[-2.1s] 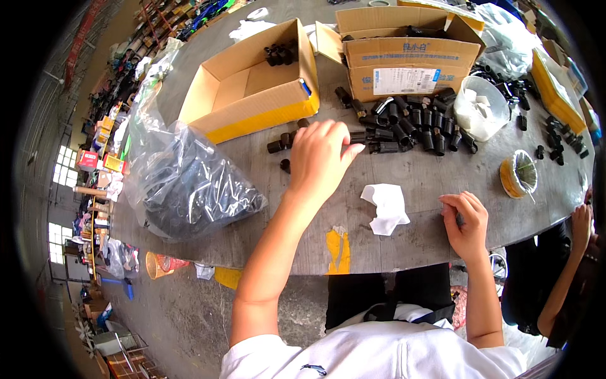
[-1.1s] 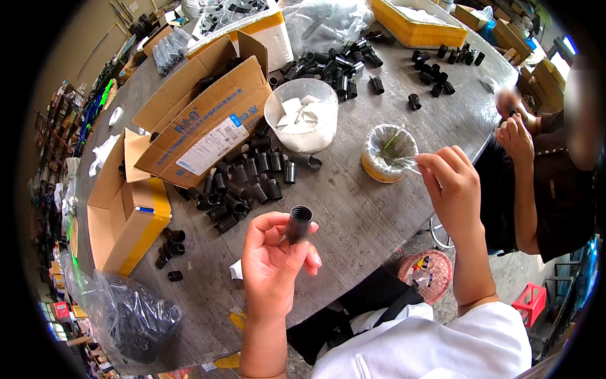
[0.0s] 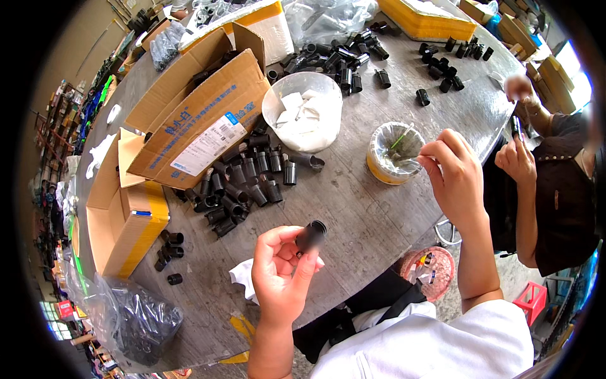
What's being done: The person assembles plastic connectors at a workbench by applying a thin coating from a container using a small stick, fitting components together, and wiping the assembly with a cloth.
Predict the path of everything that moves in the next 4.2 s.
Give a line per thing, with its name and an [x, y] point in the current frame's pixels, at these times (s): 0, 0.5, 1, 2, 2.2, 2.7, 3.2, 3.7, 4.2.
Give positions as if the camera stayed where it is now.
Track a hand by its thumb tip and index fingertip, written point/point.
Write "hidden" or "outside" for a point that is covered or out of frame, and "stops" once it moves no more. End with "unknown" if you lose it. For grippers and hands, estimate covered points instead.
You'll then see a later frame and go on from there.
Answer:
black plastic connector with metal tip: [311, 237] [302, 233] [299, 234] [303, 232] [302, 231] [305, 231] [301, 232] [297, 232] [302, 267]
thin applicator stick: [410, 159] [423, 155] [419, 157] [424, 158] [425, 157] [425, 156] [424, 150] [428, 146] [381, 249]
left hand: [316, 253]/[296, 232] [310, 248]/[291, 229] [307, 246]/[288, 230] [309, 245]/[296, 229] [310, 243]/[296, 228] [312, 247]/[298, 228] [308, 246]/[291, 226] [304, 247]/[290, 228] [306, 287]/[295, 254]
right hand: [425, 158]/[432, 156] [436, 155]/[439, 162] [429, 160]/[434, 159] [432, 157]/[435, 165] [435, 154]/[435, 164] [436, 152]/[437, 163] [436, 153]/[436, 167] [438, 154]/[438, 161] [388, 257]/[402, 244]

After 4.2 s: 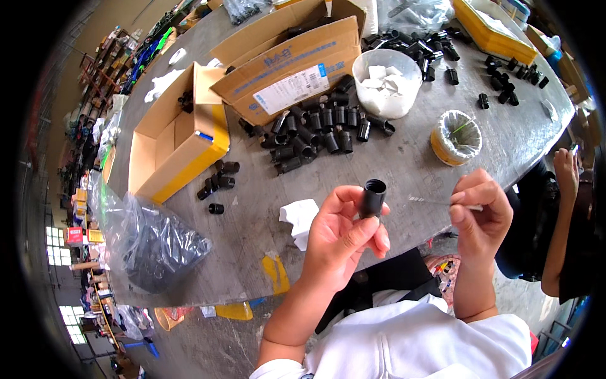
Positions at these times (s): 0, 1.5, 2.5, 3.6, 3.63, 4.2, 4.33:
black plastic connector with metal tip: [372, 201] [358, 260] [345, 271] [343, 280] [343, 279] [337, 245] [324, 244]
thin applicator stick: [440, 202] [401, 246] [386, 264] [382, 272] [382, 270] [471, 168] [473, 153]
left hand: [371, 221]/[365, 192] [344, 274]/[352, 257] [349, 274]/[334, 285] [348, 282]/[324, 290] [349, 282]/[323, 287] [325, 260]/[324, 242] [311, 260]/[314, 239]
right hand: [446, 208]/[459, 202] [407, 258]/[417, 251] [396, 279]/[403, 271] [395, 284]/[408, 285] [396, 282]/[409, 283] [484, 178]/[491, 182] [487, 163]/[493, 164]

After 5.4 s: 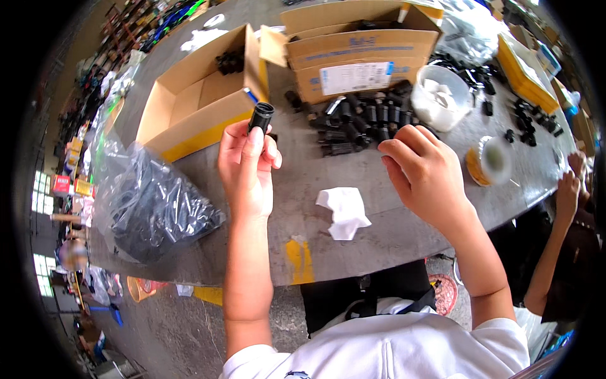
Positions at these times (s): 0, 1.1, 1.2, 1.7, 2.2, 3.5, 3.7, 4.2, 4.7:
black plastic connector with metal tip: [259, 119] [257, 140] [285, 155] [319, 178] [315, 180] [315, 179] [321, 174] [327, 179] [331, 180]
black plastic cap: hidden [312, 142] [331, 144] [341, 155] [340, 162] [345, 168] [346, 165] stops
left hand: [250, 132]/[254, 122] [256, 153]/[245, 137] [288, 168]/[271, 145] [322, 193]/[311, 166] [324, 190]/[312, 167] [324, 188]/[312, 172] [329, 191]/[314, 178] [332, 196]/[316, 187] [336, 197]/[317, 190]
right hand: [391, 162]/[393, 160] [327, 163]/[325, 136] [348, 167]/[350, 136] [359, 183]/[362, 158] [352, 196]/[360, 158] [349, 208]/[357, 161] [348, 205]/[359, 158] [346, 208]/[362, 158] [349, 212]/[364, 164]

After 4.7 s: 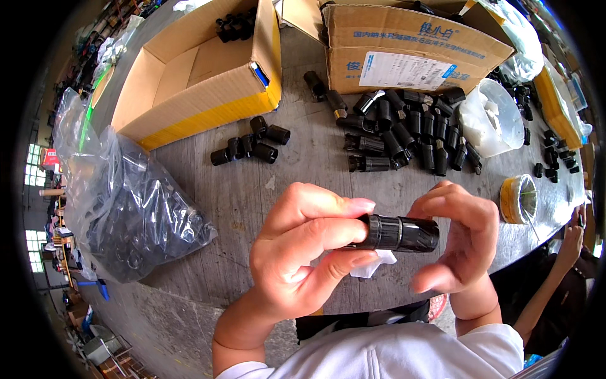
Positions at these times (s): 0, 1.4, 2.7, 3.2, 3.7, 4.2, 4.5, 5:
black plastic connector with metal tip: [376, 232] [370, 236] [378, 254] [385, 255] [377, 236] [381, 216] [404, 245] [407, 255]
black plastic cap: [419, 235] [411, 246] [411, 260] [418, 255] [410, 249] [395, 261] [400, 282] [400, 284]
left hand: [384, 262]/[353, 240] [381, 268]/[356, 237] [384, 277]/[369, 255] [386, 273]/[378, 256] [400, 297]/[372, 234] [402, 289]/[387, 222] [399, 312]/[399, 234] [400, 318]/[407, 247]
right hand: [394, 278]/[424, 215] [397, 253]/[426, 237] [397, 258]/[423, 248] [403, 291]/[414, 238] [396, 255]/[425, 231] [392, 270]/[409, 248] [394, 320]/[406, 226] [397, 318]/[412, 243]

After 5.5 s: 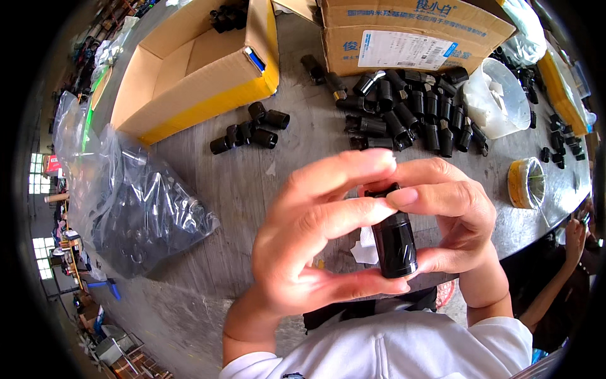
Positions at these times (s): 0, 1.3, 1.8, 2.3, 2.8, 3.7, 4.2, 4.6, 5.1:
black plastic connector with metal tip: [386, 208] [382, 206] [304, 134] [301, 113] [270, 104] [266, 113] [266, 113] [265, 114] [271, 113]
black plastic cap: [397, 251] [388, 245] [328, 156] [312, 122] [281, 106] [277, 113] [276, 112] [276, 112] hidden
left hand: [400, 297]/[385, 204] [399, 266]/[382, 162] [352, 168]/[301, 99] [331, 131]/[303, 94] [295, 108]/[273, 87] [292, 113]/[269, 94] stops
right hand: [401, 284]/[399, 201] [392, 266]/[390, 203] [446, 207]/[457, 161] [440, 345]/[442, 338] [418, 364]/[426, 352] [429, 344]/[434, 339] [420, 351]/[424, 342] [425, 348]/[428, 343] [427, 347]/[430, 344]

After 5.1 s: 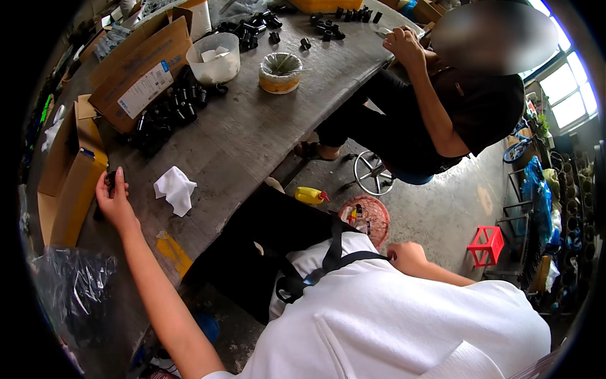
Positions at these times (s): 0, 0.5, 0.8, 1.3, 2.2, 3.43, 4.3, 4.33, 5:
black plastic connector with metal tip: [111, 180] [108, 177] hidden hidden [110, 175] [122, 164] [139, 163] [139, 163] [121, 164]
black plastic cap: hidden hidden hidden hidden [120, 176] [133, 172] [149, 178] [149, 178] [135, 169]
white cloth: [175, 189] [175, 189] [175, 189] [175, 189] [175, 189] [180, 195] [164, 140] [164, 144] [166, 178]
left hand: [117, 171]/[108, 171] [117, 170]/[107, 169] [114, 174]/[104, 171] [112, 179]/[102, 175] [125, 174]/[105, 169] [146, 173]/[109, 154] [170, 187]/[124, 149] [171, 190]/[124, 149] [152, 170]/[108, 164]
right hand: [388, 258]/[387, 254] [356, 259]/[362, 255] [384, 259]/[377, 250] [365, 299]/[357, 301] [391, 269]/[387, 266] [180, 183]/[166, 178] [162, 150]/[149, 142] [164, 154]/[148, 146] [160, 187]/[156, 177]

